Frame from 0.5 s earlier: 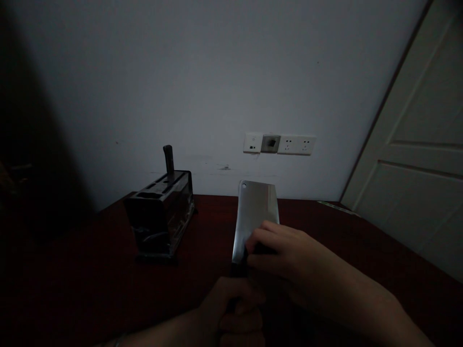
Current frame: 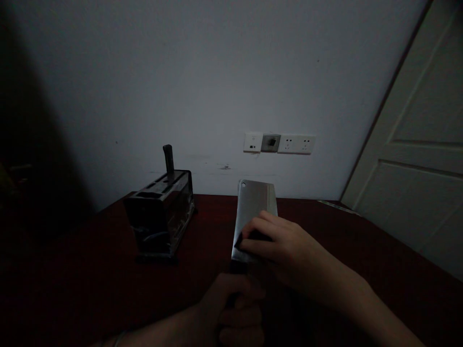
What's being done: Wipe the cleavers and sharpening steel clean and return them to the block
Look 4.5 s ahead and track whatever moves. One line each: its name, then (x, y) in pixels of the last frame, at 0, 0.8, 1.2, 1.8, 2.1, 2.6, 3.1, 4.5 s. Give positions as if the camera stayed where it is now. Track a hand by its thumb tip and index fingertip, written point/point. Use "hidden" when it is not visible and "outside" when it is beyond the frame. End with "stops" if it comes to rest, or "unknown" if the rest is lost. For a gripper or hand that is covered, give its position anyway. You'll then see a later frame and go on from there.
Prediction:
steel cleaver with black handle: (252, 216) (253, 217) (253, 229) (259, 226) (259, 227) (252, 214) (246, 215) (244, 217)
black and white cloth: (252, 238) (253, 241) (271, 218) (275, 214) (275, 215) (270, 224) (261, 225) (252, 252)
left hand: (260, 296)/(233, 307) (259, 294)/(230, 303) (255, 274)/(245, 290) (255, 262)/(256, 275) (270, 278)/(263, 286) (266, 272)/(256, 273) (259, 265)/(252, 271) (259, 270)/(255, 272)
right hand: (254, 254)/(241, 257) (256, 254)/(243, 258) (290, 230)/(265, 227) (296, 226)/(271, 222) (294, 227)/(271, 223) (282, 238)/(262, 233) (266, 238)/(249, 235) (257, 253)/(247, 256)

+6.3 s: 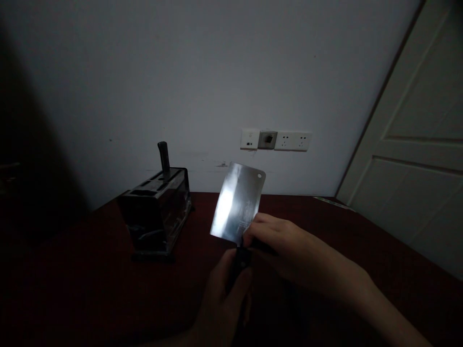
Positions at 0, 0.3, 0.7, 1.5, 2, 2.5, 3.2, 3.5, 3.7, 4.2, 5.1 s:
steel cleaver with black handle: (237, 214) (236, 212) (238, 211) (237, 213) (231, 210) (233, 214) (233, 214) (232, 215) (233, 215) (226, 210) (229, 210)
black and white cloth: (259, 246) (252, 247) (248, 250) (261, 248) (280, 233) (273, 229) (260, 291) (259, 287) (259, 284) (258, 279) (258, 279)
left hand: (254, 265)/(250, 267) (254, 264)/(249, 264) (254, 269)/(250, 266) (253, 265)/(250, 264) (247, 255)/(244, 262) (248, 258)/(247, 267) (248, 259)/(247, 270) (246, 260)/(246, 269) (246, 259)/(246, 270) (240, 248)/(241, 258) (240, 247)/(243, 253)
right hand: (257, 247)/(250, 255) (254, 245)/(244, 252) (251, 248)/(245, 257) (266, 248)/(257, 259) (281, 236)/(275, 240) (273, 232)/(267, 233) (233, 270)/(237, 269) unknown

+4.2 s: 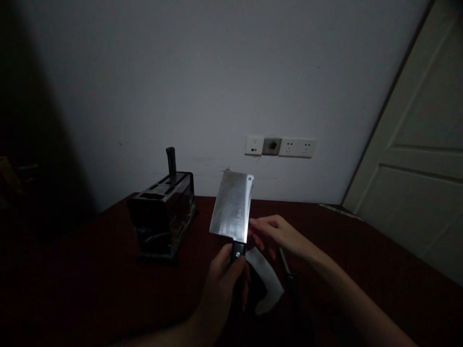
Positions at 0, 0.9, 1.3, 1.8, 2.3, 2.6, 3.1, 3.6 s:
steel cleaver with black handle: (232, 215) (235, 216) (233, 216) (233, 212) (233, 212) (237, 211) (238, 213) (255, 214)
left hand: (246, 254)/(247, 264) (247, 253)/(249, 259) (244, 251)/(246, 260) (253, 262)/(252, 255) (241, 314)/(245, 258) (219, 335)/(249, 311) (255, 299)/(256, 293) (237, 237)/(271, 238)
right hand: (249, 220)/(253, 240) (234, 245)/(240, 254) (231, 244)/(242, 262) (231, 243)/(241, 258) (231, 237)/(243, 256) (235, 232)/(249, 255) (237, 232)/(254, 254) (259, 202)/(264, 239)

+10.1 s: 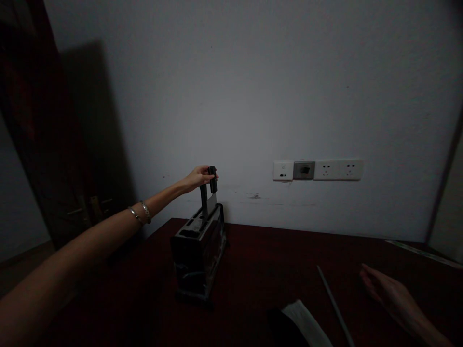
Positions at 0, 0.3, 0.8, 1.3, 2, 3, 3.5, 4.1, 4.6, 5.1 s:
left hand: (216, 177)/(216, 171) (216, 178)/(217, 172) (216, 180)/(216, 174) (216, 186)/(218, 183) (215, 190)/(218, 187) (214, 195)/(218, 191) (212, 195)/(218, 191) (224, 176)/(236, 167) (284, 206)/(290, 199) (268, 252)/(265, 245)

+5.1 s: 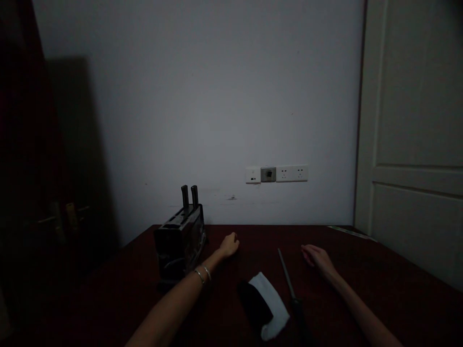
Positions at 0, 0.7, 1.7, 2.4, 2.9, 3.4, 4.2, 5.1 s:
sharpening steel: (294, 297) (294, 297) (294, 297) (294, 297) (294, 297) (296, 290) (297, 288) (305, 286)
left hand: (241, 242)/(239, 237) (232, 249)/(233, 247) (232, 249)/(233, 248) (236, 250)/(234, 246) unknown
right hand: (301, 245)/(304, 254) (300, 247)/(303, 255) (294, 249)/(294, 252) (296, 268)/(302, 283) (295, 294)/(312, 325) (291, 293)/(305, 308) (291, 297)/(301, 309) (300, 288)/(302, 315)

